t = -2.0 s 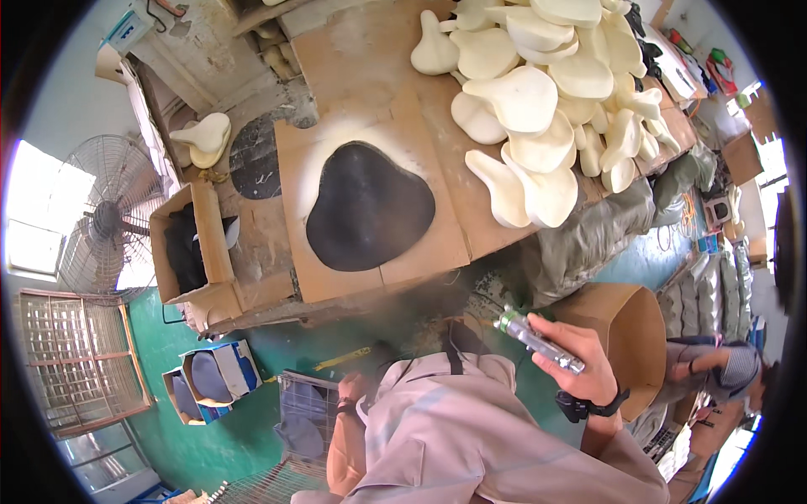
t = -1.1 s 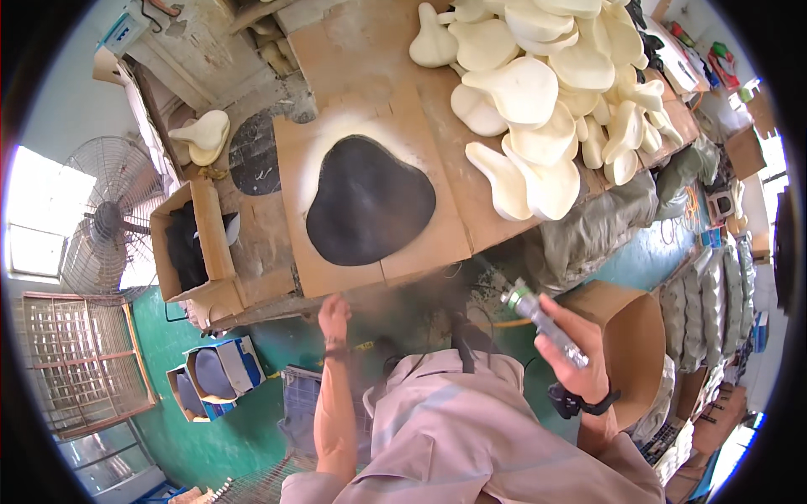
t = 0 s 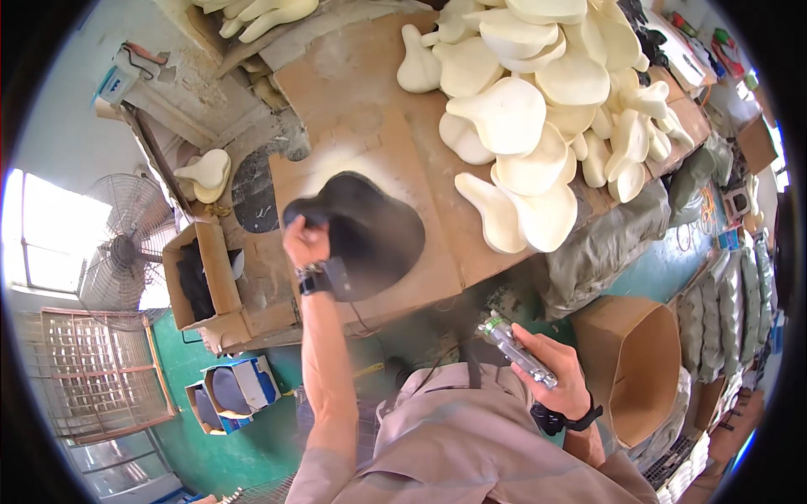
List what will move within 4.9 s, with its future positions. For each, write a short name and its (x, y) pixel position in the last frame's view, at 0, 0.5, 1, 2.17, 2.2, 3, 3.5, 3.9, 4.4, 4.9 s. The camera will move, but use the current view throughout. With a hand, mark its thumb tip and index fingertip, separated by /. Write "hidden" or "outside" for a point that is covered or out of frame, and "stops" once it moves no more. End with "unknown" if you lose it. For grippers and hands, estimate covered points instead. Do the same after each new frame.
metal spray gun with green collar: (517, 352) (466, 352) (407, 401) (405, 437) (407, 435) (337, 470) (514, 435) (538, 457) outside (555, 420)
black saddle cover: (347, 217) (220, 280) (365, 447) (479, 477) (481, 473) (422, 499) (422, 499) hidden hidden hidden
left hand: (294, 225)/(295, 216) (239, 349)/(242, 335) (387, 460)/(383, 456) (495, 465)/(493, 463) (493, 458)/(492, 455) (383, 426)/(361, 422) (397, 396)/(378, 380) (394, 426)/(387, 416) (496, 475)/(520, 411) (475, 453)/(454, 434)
right hand: (519, 371)/(516, 326) (480, 362)/(452, 332) (420, 404)/(388, 396) (411, 439)/(398, 435) (412, 437)/(400, 433) (358, 476)/(325, 464) (499, 444)/(480, 404) (542, 465)/(529, 440) outside (547, 451)/(544, 412)

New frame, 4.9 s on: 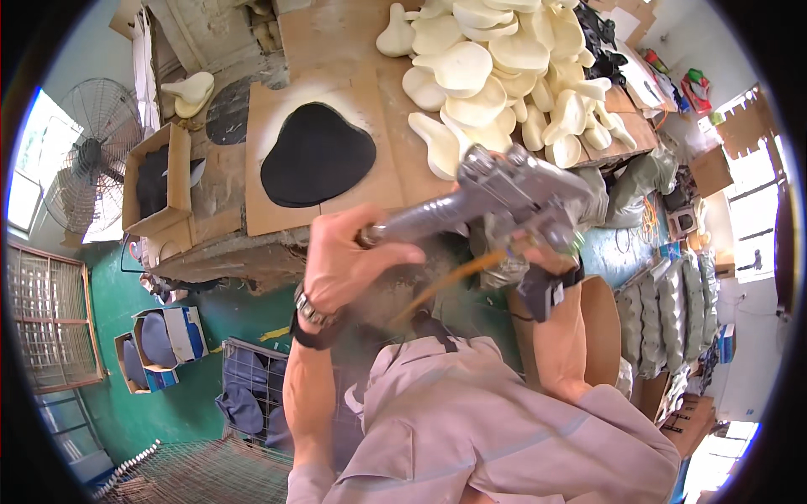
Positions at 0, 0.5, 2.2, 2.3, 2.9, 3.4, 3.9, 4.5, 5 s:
metal spray gun with green collar: (511, 195) (425, 135) (691, 250) (691, 242) (593, 175) (436, 147) (624, 218) (648, 301) (577, 267)
left hand: (431, 260)/(409, 236) (388, 231)/(340, 235) (363, 302)/(358, 281) (408, 291)/(403, 258) (517, 292)/(518, 215) (385, 197)/(400, 190) (446, 225)/(450, 211) (341, 337)/(343, 336) (349, 357)/(352, 354)
right hand: (511, 237)/(499, 189) (503, 239)/(496, 213) (661, 269)/(675, 233) (651, 264)/(667, 222) (547, 183)/(573, 159) (558, 216)/(547, 188) (617, 239)/(610, 231) (637, 315)/(638, 297) (579, 293)/(580, 249)

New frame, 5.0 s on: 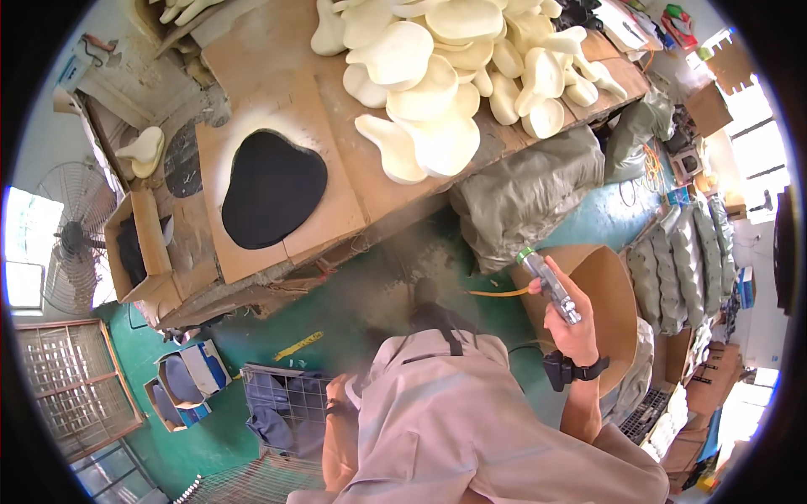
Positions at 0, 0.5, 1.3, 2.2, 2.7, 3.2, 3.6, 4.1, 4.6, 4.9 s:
metal spray gun with green collar: (549, 283) (602, 276) (527, 290) (378, 252) (373, 257) (346, 275) (362, 300) (427, 280) (401, 245) (353, 270)
left hand: (347, 377)/(350, 373) (368, 332)/(365, 330) (335, 353)/(337, 350) (320, 363)/(322, 362) (333, 376)/(332, 374) (314, 361)/(316, 362) (329, 367)/(332, 369) (328, 365)/(327, 362) (324, 360)/(324, 357) (321, 364)/(322, 362)
right hand: (554, 311)/(550, 263) (603, 297)/(606, 253) (530, 317)/(529, 257) (383, 281)/(368, 222) (375, 285)/(364, 228) (356, 297)/(328, 244) (379, 325)/(338, 269) (433, 306)/(417, 254) (401, 269)/(392, 218) (364, 293)/(335, 243)

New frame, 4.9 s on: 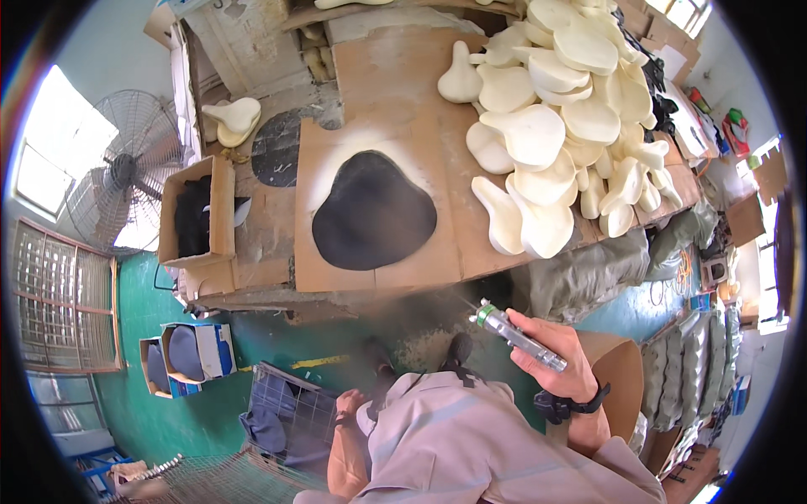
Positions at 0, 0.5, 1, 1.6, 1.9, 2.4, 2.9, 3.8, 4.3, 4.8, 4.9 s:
metal spray gun with green collar: (518, 336) (527, 339) (536, 322) (543, 344) (539, 344) (520, 370) (469, 363) (510, 284) (486, 266) (428, 290) (419, 299)
black saddle cover: (373, 214) (373, 214) (373, 214) (373, 214) (373, 214) (373, 214) (373, 214) (373, 214) (353, 172) (302, 315) (290, 344)
left hand: (359, 391)/(358, 388) (364, 390)/(363, 388) (361, 382)/(364, 381) (367, 387)/(366, 386) (367, 387)/(368, 386) (360, 382)/(360, 380) (340, 337)/(343, 336) (326, 255)/(321, 254) (293, 192)/(303, 174) (279, 359)/(281, 337) (292, 395)/(290, 380)
right hand: (516, 355)/(513, 312) (524, 358)/(522, 313) (529, 341)/(535, 297) (536, 365)/(541, 321) (535, 362)/(540, 319) (522, 384)/(520, 341) (468, 382)/(471, 338) (509, 304)/(514, 257) (498, 285)/(483, 239) (447, 297)/(413, 270) (433, 308)/(401, 286)

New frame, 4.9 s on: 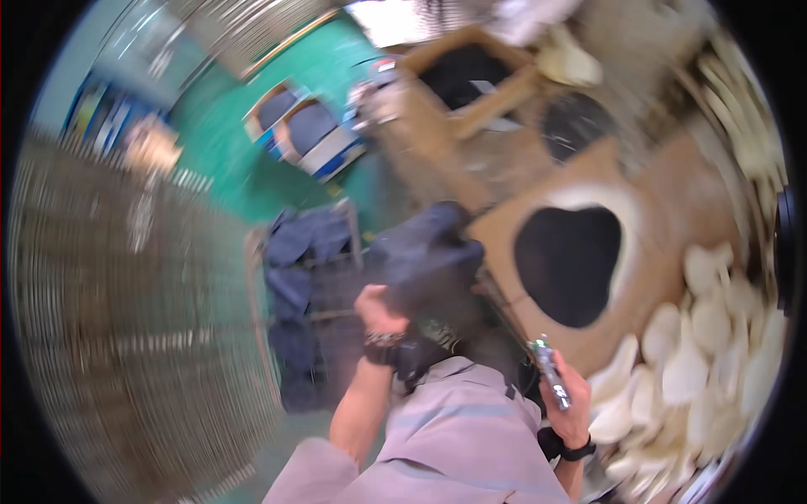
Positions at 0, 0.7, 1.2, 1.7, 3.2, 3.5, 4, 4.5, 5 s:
metal spray gun with green collar: (551, 373) (431, 335) (430, 339) (410, 335) (519, 350) (552, 385) (561, 447) (540, 455) (552, 466)
black saddle cover: (422, 256) (329, 341) (334, 364) (358, 353) hidden hidden hidden hidden hidden
left hand: (375, 288)/(389, 277) (309, 363)/(310, 361) (335, 387)/(334, 382) (363, 384)/(358, 392) (397, 315)/(400, 309) (401, 318)/(400, 314) (421, 280)/(422, 279) (398, 308)/(400, 305) (663, 328)/(732, 213)
right hand: (547, 388)/(557, 353) (435, 344)/(426, 320) (429, 349)/(430, 330) (409, 343)/(412, 329) (515, 370)/(525, 339) (536, 403)/(570, 373) (544, 452)/(580, 438) (522, 467)/(562, 442) (535, 470)/(569, 455)

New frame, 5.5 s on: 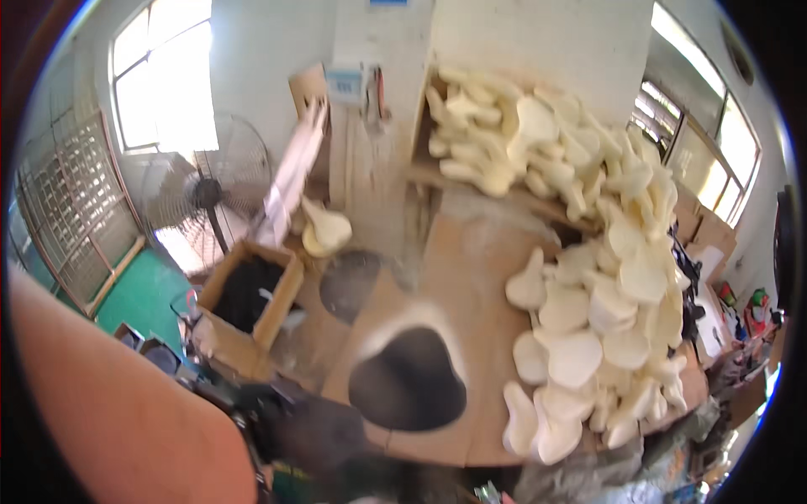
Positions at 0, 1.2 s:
metal spray gun with green collar: (489, 494) outside
left hand: (427, 489)/(453, 386) (302, 499)/(297, 498)
right hand: outside/(506, 498) outside/(527, 501)

